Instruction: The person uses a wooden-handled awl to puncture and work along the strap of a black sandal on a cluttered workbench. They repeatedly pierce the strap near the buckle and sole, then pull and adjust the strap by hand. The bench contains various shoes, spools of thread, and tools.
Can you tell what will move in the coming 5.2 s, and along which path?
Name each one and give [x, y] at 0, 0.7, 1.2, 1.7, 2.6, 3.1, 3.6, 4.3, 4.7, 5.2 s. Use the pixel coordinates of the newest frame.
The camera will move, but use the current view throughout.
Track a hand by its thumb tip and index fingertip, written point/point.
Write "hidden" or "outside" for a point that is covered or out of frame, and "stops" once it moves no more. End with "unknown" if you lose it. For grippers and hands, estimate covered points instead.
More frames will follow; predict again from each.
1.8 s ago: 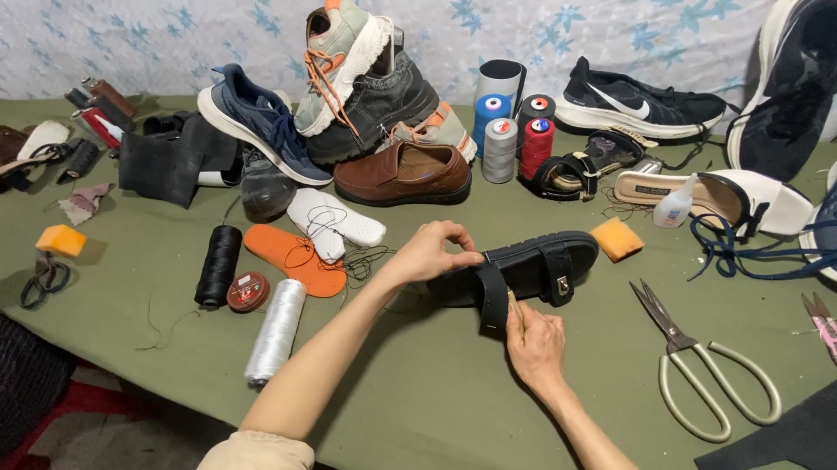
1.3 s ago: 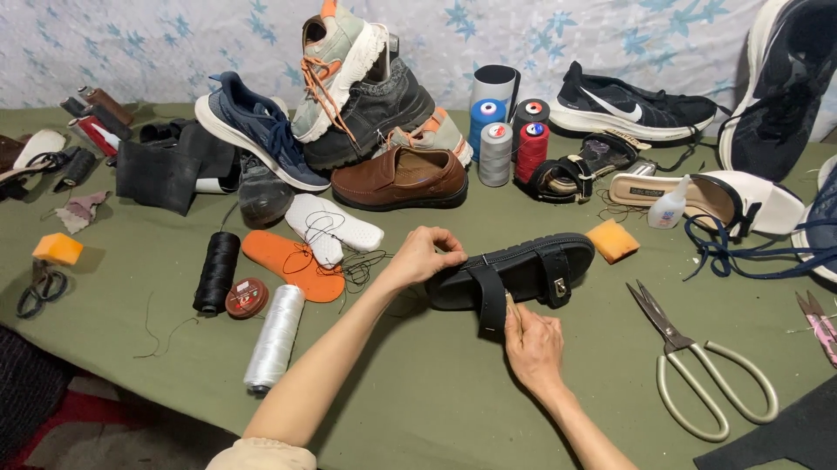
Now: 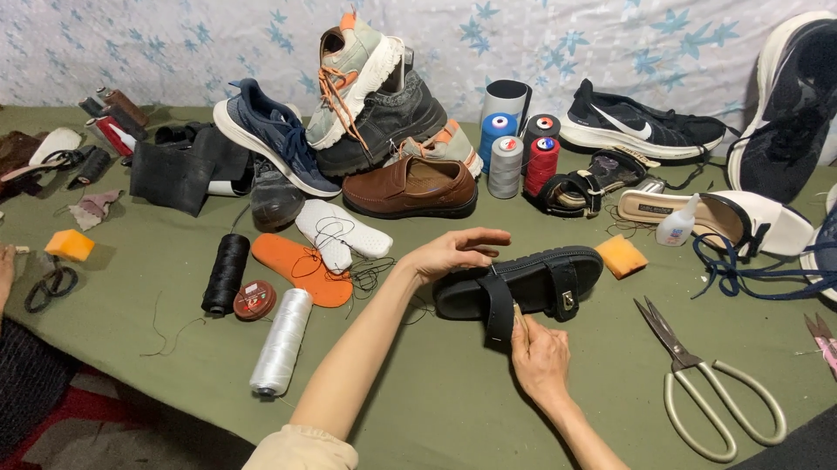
loose black thread: [379, 275] [395, 293] [396, 294] [397, 295] [396, 298] [400, 297] [397, 294] [376, 276] stops
left hand: [488, 264]/[508, 237] [481, 266]/[486, 265] [479, 265]/[481, 267] [479, 260]/[481, 262] [473, 247]/[485, 233] [479, 251]/[490, 239] [467, 256]/[477, 244] [484, 261]/[506, 263] [487, 264]/[492, 266] [486, 265]/[488, 268]

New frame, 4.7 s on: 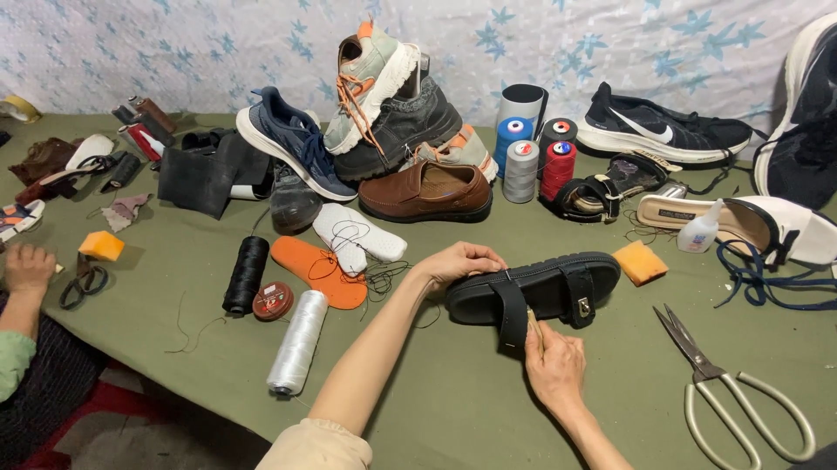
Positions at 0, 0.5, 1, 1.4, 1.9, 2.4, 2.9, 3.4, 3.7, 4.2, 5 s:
loose black thread: [390, 279] [389, 280] [406, 297] [411, 299] [410, 298] [411, 298] [389, 278] [389, 278] [389, 278] [388, 277] [393, 284]
left hand: [500, 268]/[505, 270] [498, 268]/[501, 272] [497, 274]/[517, 260] [496, 273]/[504, 272] [499, 270]/[498, 272] [499, 268]/[497, 271] [487, 264]/[501, 272] [486, 265]/[500, 273] [486, 267]/[497, 269] [480, 267]/[498, 272] [496, 304]/[493, 277]

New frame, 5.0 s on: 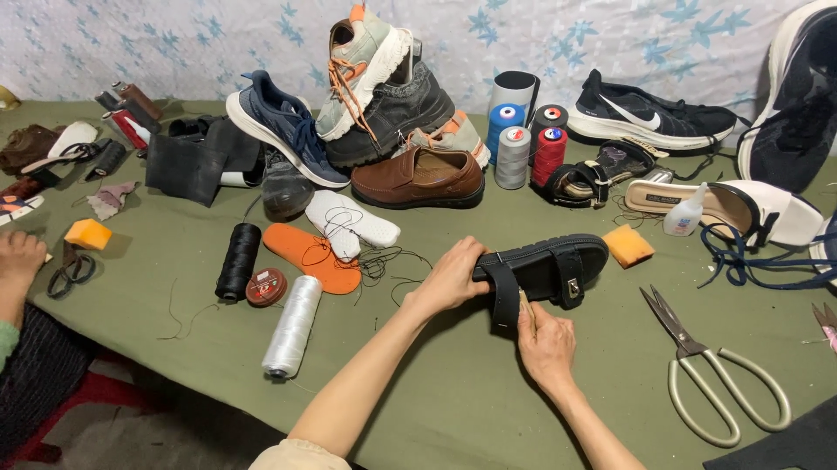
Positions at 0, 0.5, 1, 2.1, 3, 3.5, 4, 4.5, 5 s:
loose black thread: [388, 266] [387, 268] [387, 268] [387, 268] [399, 278] [405, 282] stops
left hand: [490, 286]/[487, 259] [493, 284]/[486, 262] [492, 279]/[485, 260] [488, 282]/[475, 268] [494, 250]/[509, 235] [491, 250]/[496, 248] [488, 248]/[509, 233] [494, 248]/[490, 257] [484, 212]/[483, 215]

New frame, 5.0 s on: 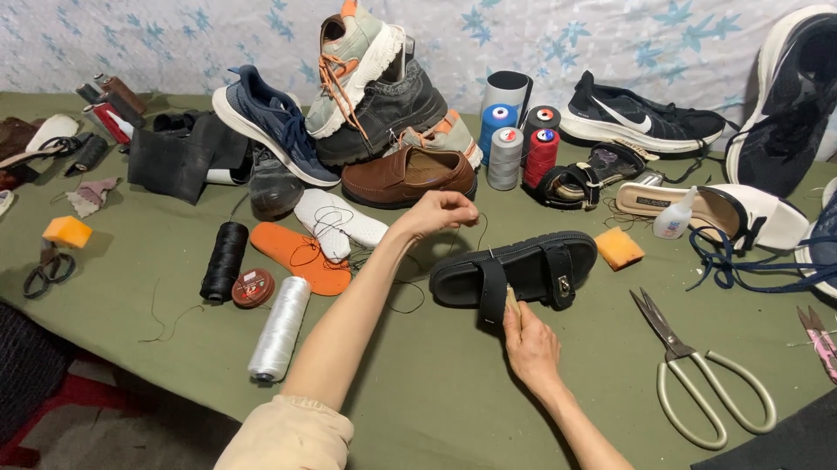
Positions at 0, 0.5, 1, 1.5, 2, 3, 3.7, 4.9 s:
loose black thread: [396, 283] [401, 272] [401, 280] [373, 264] [373, 263] [380, 266] stops
left hand: [476, 213]/[475, 216] [462, 170]/[459, 173] [488, 232]/[483, 232] [488, 248]/[482, 250] [487, 249]/[479, 252] [487, 251]/[496, 253] [477, 242]/[478, 247] [472, 241]/[469, 241]

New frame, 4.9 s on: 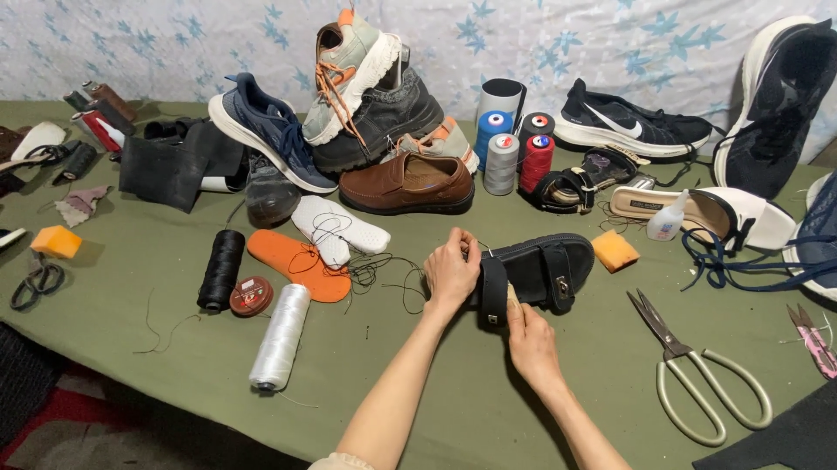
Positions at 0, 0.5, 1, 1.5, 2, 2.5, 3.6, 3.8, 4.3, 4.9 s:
right hand: [515, 304]/[512, 319] [512, 311]/[523, 332] [514, 304]/[517, 335] [517, 302]/[503, 331] [511, 312]/[515, 323] [511, 322]/[513, 317] [503, 303]/[507, 322] [502, 302]/[512, 322] [507, 311]/[500, 317] [509, 304]/[506, 306]

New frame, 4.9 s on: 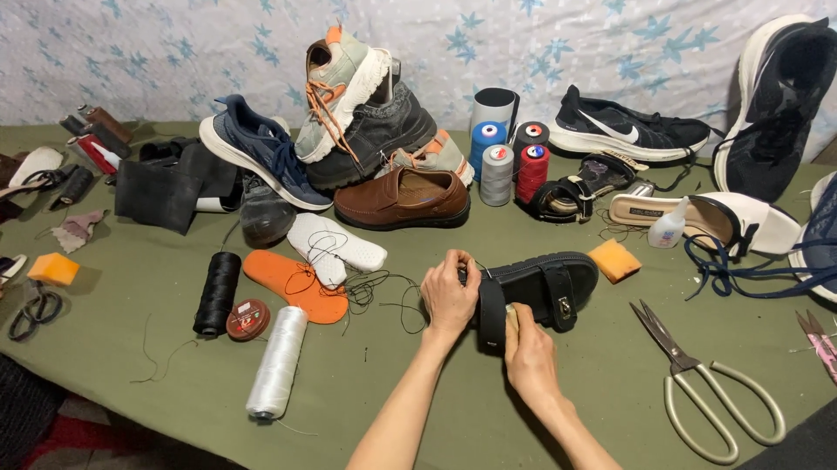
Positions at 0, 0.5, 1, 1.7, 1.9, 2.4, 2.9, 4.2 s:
left hand: [470, 264]/[466, 264] [472, 260]/[468, 261] [473, 258]/[471, 261] [469, 245]/[471, 250] [460, 231]/[458, 240] [486, 251]/[486, 249] [475, 252]/[467, 274] [471, 259]/[467, 273]

